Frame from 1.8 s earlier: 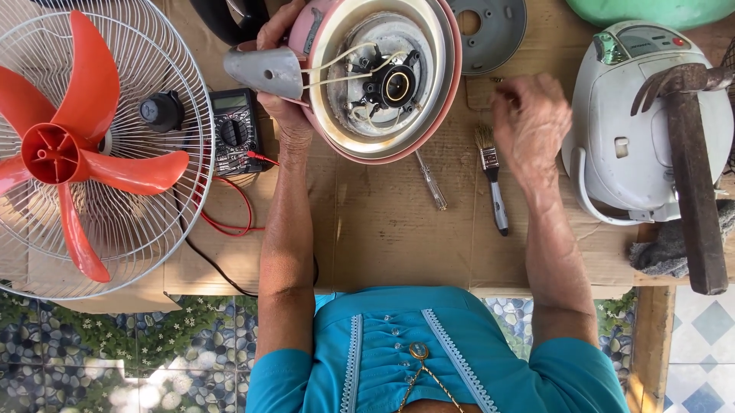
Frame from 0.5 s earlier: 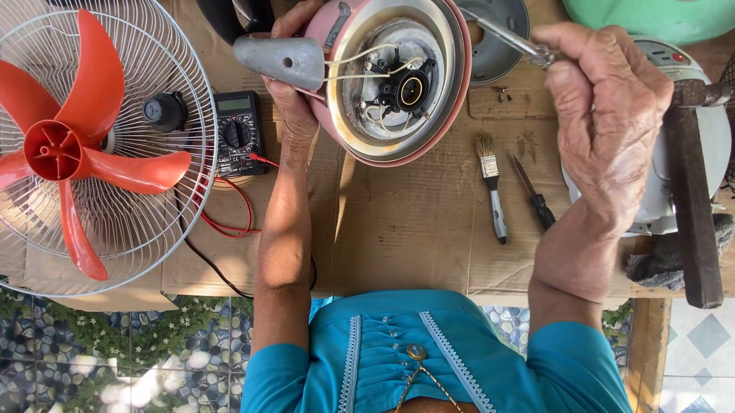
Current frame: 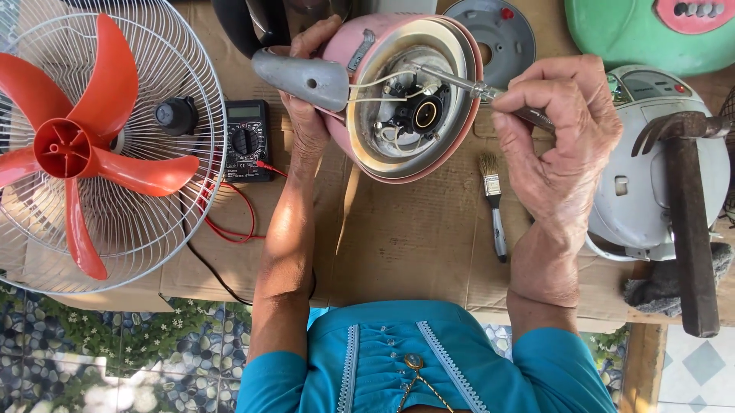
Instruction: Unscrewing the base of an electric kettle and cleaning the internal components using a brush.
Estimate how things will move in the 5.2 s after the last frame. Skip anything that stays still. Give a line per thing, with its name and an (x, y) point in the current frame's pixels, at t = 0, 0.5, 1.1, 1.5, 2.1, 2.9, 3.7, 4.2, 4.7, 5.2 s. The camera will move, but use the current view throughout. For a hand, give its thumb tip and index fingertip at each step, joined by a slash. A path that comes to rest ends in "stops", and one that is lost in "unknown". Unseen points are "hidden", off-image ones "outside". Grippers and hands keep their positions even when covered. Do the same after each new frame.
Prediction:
clear-handled tester screwdriver: (485, 92) (508, 113) (499, 103) (493, 116) (491, 113) (487, 104) (487, 97) (497, 90) (489, 106) (472, 117)
right hand: (500, 100)/(500, 102) (509, 124)/(541, 106) (510, 116)/(531, 97) (507, 141)/(517, 120) (501, 134)/(515, 115) (491, 119)/(507, 95) (485, 107)/(506, 91) (506, 96)/(519, 78) (492, 119)/(520, 100) (466, 123)/(486, 105)

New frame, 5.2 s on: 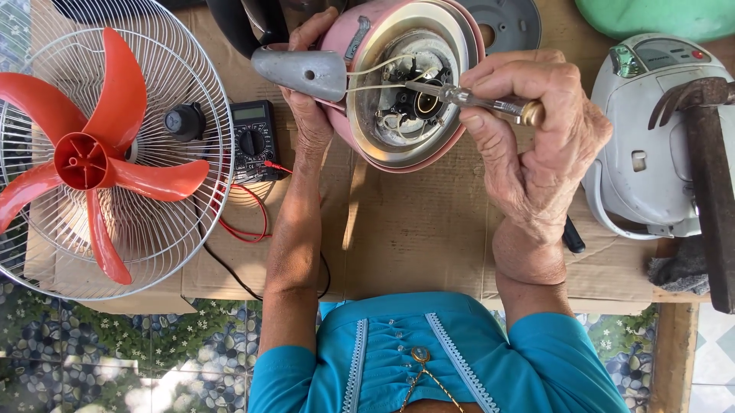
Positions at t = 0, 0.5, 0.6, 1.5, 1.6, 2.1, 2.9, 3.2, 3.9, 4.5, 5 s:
clear-handled tester screwdriver: (473, 100) (476, 97) (480, 93) (487, 91) (486, 90) (487, 83) (501, 77) (542, 72) (535, 69) (537, 73) (475, 125)
right hand: (468, 106)/(488, 86) (473, 99)/(494, 82) (477, 93)/(499, 77) (499, 88)/(518, 73) (500, 88)/(519, 73) (493, 79)/(507, 64) (495, 67)/(523, 52) (560, 61)/(572, 50) (544, 57)/(559, 49) (561, 67)/(585, 48) (483, 130)/(512, 119)

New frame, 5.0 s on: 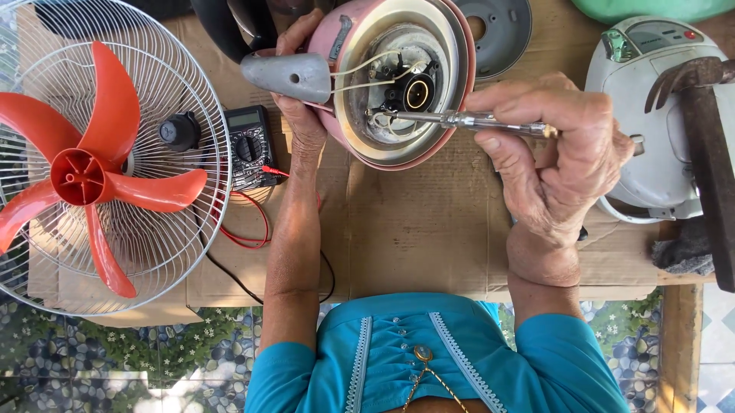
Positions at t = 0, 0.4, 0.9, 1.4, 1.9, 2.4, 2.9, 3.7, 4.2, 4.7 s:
clear-handled tester screwdriver: (473, 122) (470, 124) (460, 140) (486, 153) (463, 147) (453, 149) (455, 151) (519, 112) (497, 105) (496, 102)
left hand: (278, 98)/(313, 19) (281, 106)/(316, 23) (293, 98)/(320, 22) (284, 101)/(317, 22) (290, 100)/(318, 21) (290, 97)/(318, 19) (288, 99)/(319, 21) (280, 96)/(317, 15) (291, 85)/(311, 15) (291, 85)/(316, 13)
right hand: (482, 127)/(511, 113) (475, 124)/(501, 116) (468, 138)/(478, 142) (481, 161)/(524, 144) (454, 156)/(489, 136) (440, 145)/(459, 137) (448, 148)/(464, 135) (522, 96)/(541, 84) (488, 93)/(510, 82) (492, 94)/(510, 83)

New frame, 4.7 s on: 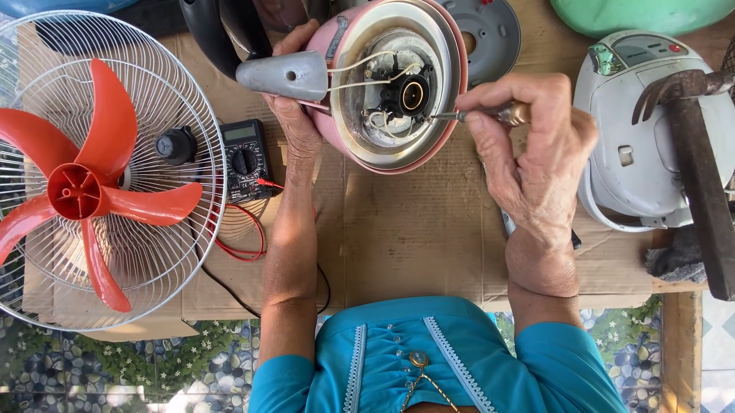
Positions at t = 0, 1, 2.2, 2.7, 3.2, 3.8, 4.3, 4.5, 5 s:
clear-handled tester screwdriver: (478, 116) (474, 123) (476, 127) (465, 138) (469, 131) (470, 120) (478, 128) (465, 130) (459, 132)
right hand: (474, 108)/(491, 97) (464, 115)/(484, 105) (470, 119)/(487, 108) (458, 132)/(470, 117) (460, 123)/(475, 113) (460, 113)/(472, 102) (474, 118)/(494, 112) (451, 121)/(466, 111) (445, 125)/(456, 115)

